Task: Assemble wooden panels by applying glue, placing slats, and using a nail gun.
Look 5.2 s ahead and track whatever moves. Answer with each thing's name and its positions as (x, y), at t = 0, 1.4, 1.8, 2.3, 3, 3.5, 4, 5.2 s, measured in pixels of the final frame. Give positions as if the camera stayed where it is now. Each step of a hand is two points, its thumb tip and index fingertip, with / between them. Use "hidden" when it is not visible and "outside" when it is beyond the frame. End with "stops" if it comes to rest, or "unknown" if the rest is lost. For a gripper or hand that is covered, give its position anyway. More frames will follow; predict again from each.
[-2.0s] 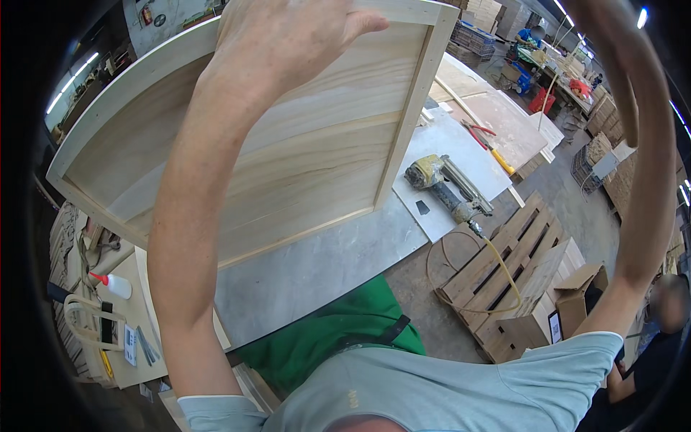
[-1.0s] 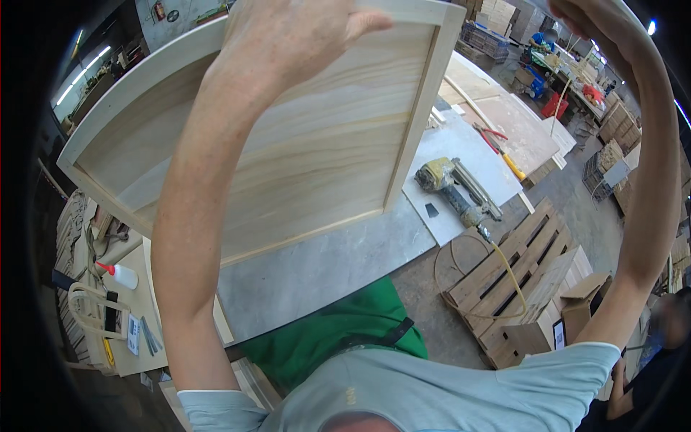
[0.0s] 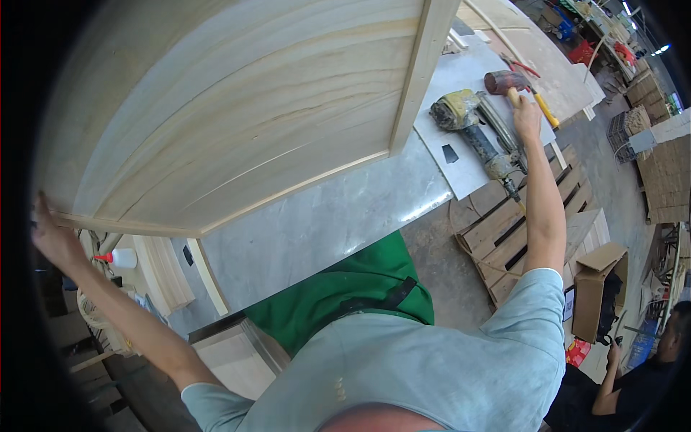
framed wooden panel: (238, 119) (184, 408) (246, 406) (248, 386) (215, 372) stops
wide yellowish wooden board: hidden hidden hidden hidden (128, 59) outside outside (244, 106)
wide pale wooden board: hidden hidden hidden hidden hidden hidden outside (271, 107)
wide pinkish wooden board: hidden hidden hidden hidden hidden hidden outside (262, 115)
left hand: (46, 210)/(44, 200) outside outside (304, 427)/(308, 429) (182, 357)/(171, 346) (127, 60)/(129, 71) (124, 60)/(124, 66) (185, 166)/(180, 163)
right hand: (512, 106)/(517, 95) (142, 362)/(141, 344) (217, 365)/(211, 353) (236, 330)/(231, 319) (246, 262)/(238, 254) outside outside (354, 68)/(360, 60)

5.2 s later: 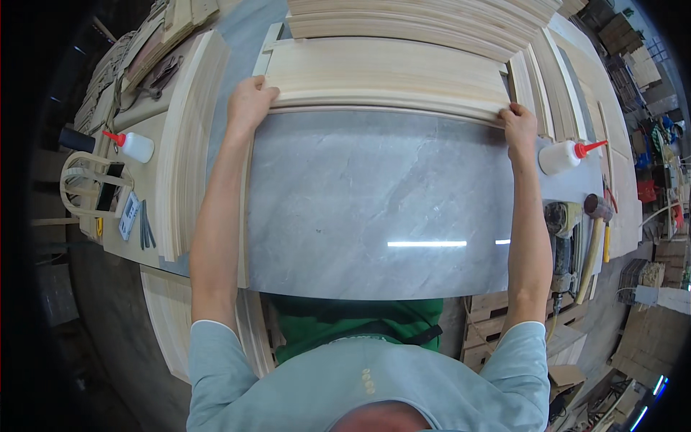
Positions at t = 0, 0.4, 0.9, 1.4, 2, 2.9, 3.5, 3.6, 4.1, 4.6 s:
wide yellowish wooden board: (387, 71) (387, 158) (390, 166) (386, 254) (406, 253) (379, 248) stops
wide pale wooden board: (387, 80) (386, 161) (391, 127) (387, 153) stops
small black spacer: (537, 250) (537, 250) (537, 250) (537, 250) (537, 250) (474, 249) (385, 256) (386, 256) (377, 240) (317, 188)
small black spacer: hidden hidden hidden hidden hidden (475, 245) (392, 244) (392, 244) (409, 234) (490, 189)
left hand: (273, 88)/(265, 80) (260, 190)/(249, 169) (262, 187)/(251, 165) (266, 278)/(257, 254) (264, 273)/(256, 252) (383, 288)/(390, 263) (378, 262)/(388, 242) (376, 261)/(388, 239) (364, 250)/(378, 228) (309, 189)/(313, 174)
right hand: (503, 111)/(507, 105) (518, 194)/(524, 183) (513, 195)/(520, 184) (503, 279)/(512, 268) (507, 271)/(515, 260) (480, 253)/(479, 242) (392, 257)/(392, 242) (393, 257)/(394, 240) (414, 240)/(418, 225) (495, 195)/(494, 187)

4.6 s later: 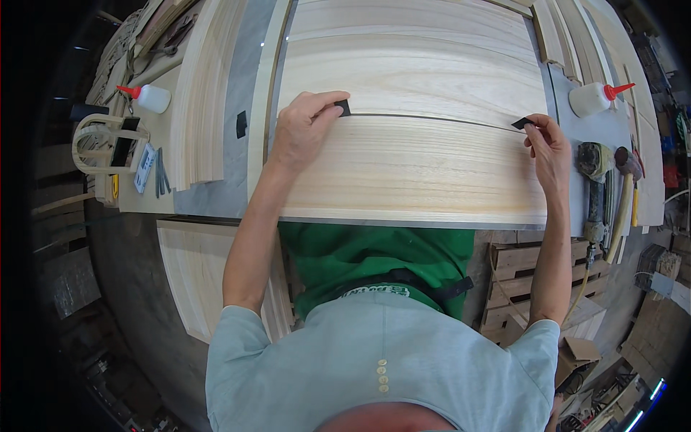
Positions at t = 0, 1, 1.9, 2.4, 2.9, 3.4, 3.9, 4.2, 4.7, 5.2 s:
wide pale wooden board: (412, 78) (412, 78) (412, 78) (412, 78) (412, 78) (412, 78) (412, 78) (412, 78) (412, 78) (397, 78)
small black spacer: (241, 124) (241, 124) (244, 118) (341, 102) (351, 43) (353, 33) stops
small black spacer: hidden (241, 124) (244, 118) (342, 100) (483, 43) (518, 39) (510, 44) (510, 45) (503, 47) (503, 47)
left hand: (334, 108)/(339, 92) (240, 141)/(233, 126) (238, 122)/(236, 116) (333, 109)/(328, 94) (351, 45)/(354, 36) (347, 34)/(351, 28) (342, 57)/(348, 32) (391, 211)/(400, 171) (398, 225)/(401, 177) (395, 228)/(402, 179)
right hand: (528, 126)/(526, 119) (532, 130)/(530, 125) (534, 137)/(530, 120) (358, 117)/(349, 107) (494, 66)/(487, 52) (529, 53)/(525, 46) (516, 54)/(513, 51) (517, 56)/(513, 50) (532, 62)/(532, 51) (549, 121)/(549, 109)

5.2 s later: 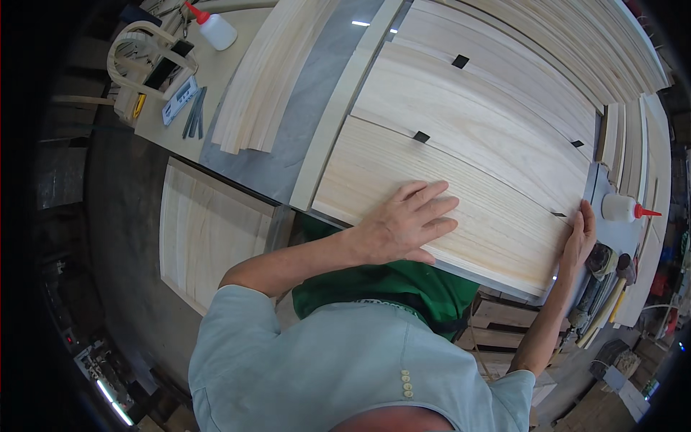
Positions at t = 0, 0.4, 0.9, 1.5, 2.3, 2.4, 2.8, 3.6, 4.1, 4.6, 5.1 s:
pair of pale wooden slats: hidden hidden hidden (277, 50) (281, 42) (281, 42) (277, 41) (285, 36) (480, 221) (484, 223) (489, 218)
pair of pinkish wooden slats: hidden hidden hidden hidden hidden hidden hidden hidden hidden (622, 149) (615, 131)
left hand: (427, 264)/(452, 224) (428, 267)/(452, 225) (430, 265)/(451, 222) (431, 258)/(455, 220) (271, 68)/(251, 59) (267, 68)/(249, 60) (266, 66)/(249, 57) (255, 100)/(246, 75) (418, 231)/(434, 202) (442, 235)/(474, 212) (447, 230)/(474, 214)
right hand: (579, 213)/(583, 201) (575, 212)/(578, 200) (588, 154)/(589, 148) (580, 151)/(584, 140) (580, 230)/(584, 215) (581, 231)/(583, 217) (576, 232)/(577, 217) (580, 250)/(580, 236) (564, 257)/(566, 249) (587, 241)/(592, 235) (600, 143)/(609, 146)

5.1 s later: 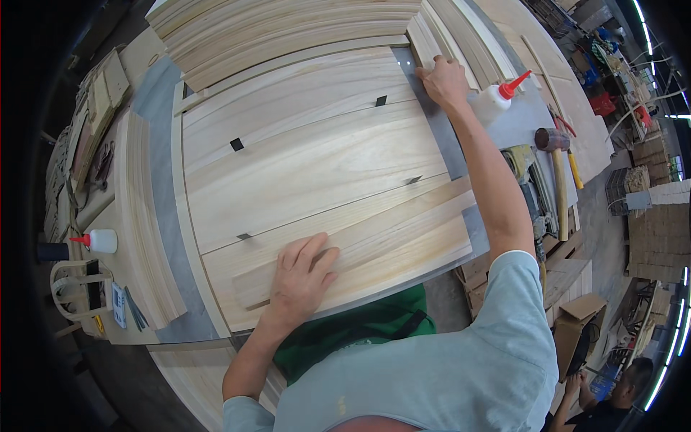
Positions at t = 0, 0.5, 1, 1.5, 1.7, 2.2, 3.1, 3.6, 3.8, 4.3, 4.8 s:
pair of pale wooden slats: (358, 238) (356, 238) (356, 238) (355, 238) (354, 243) (354, 243) (354, 243) (345, 217) (346, 211) (339, 200) (339, 200)
pair of pinkish wooden slats: (428, 45) (427, 48) (429, 47) (436, 52) (458, 91) (416, 222) (364, 259) (358, 245) (358, 242) stops
white glue bottle with red nozzle: (493, 102) (493, 102) (493, 102) (493, 102) (493, 102) (493, 102) (493, 102) (493, 102) (493, 102) (485, 99) (474, 148)
left hand: (329, 276)/(333, 252) (332, 277)/(334, 253) (333, 277)/(335, 252) (332, 274)/(333, 250) (350, 262)/(356, 233) (392, 248)/(418, 231) (355, 304)/(366, 285) (349, 285)/(355, 256) (341, 282)/(339, 235) (342, 285)/(335, 232) (376, 284)/(356, 229)
right hand: (426, 68)/(439, 61) (437, 70)/(440, 64) (436, 70)/(443, 67) (446, 72)/(454, 70) (490, 140)/(487, 136) (516, 295)/(512, 279) (463, 231)/(457, 218) (460, 244)/(465, 212) (466, 233)/(472, 201) (478, 106)/(491, 93) (468, 173)/(475, 119)

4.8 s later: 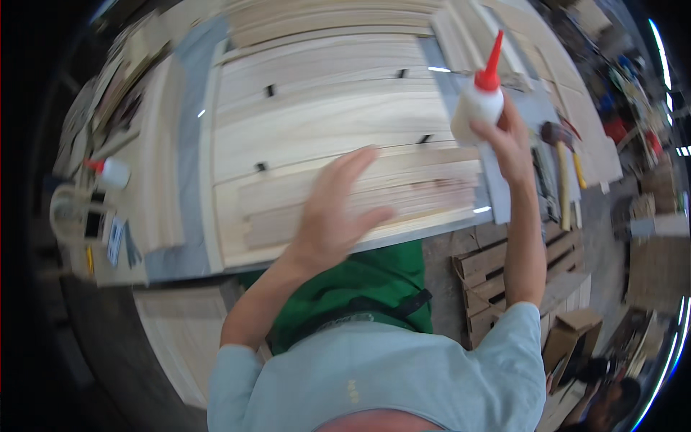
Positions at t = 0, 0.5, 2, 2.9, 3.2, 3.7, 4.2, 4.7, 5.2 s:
white glue bottle with red nozzle: (478, 108) (388, 182) (296, 150) (437, 144) (500, 152) (542, 168) (301, 161) (387, 155) (507, 167)
left hand: (381, 216)/(370, 151) (391, 191)/(383, 169) unknown
right hand: (473, 125)/(480, 87) (417, 207)/(404, 170) (299, 157)/(308, 135) (442, 149)/(449, 131) (500, 158)/(508, 141) (550, 175)/(556, 154) (304, 166)/(311, 140) (390, 162)/(397, 141) (510, 169)/(516, 151)

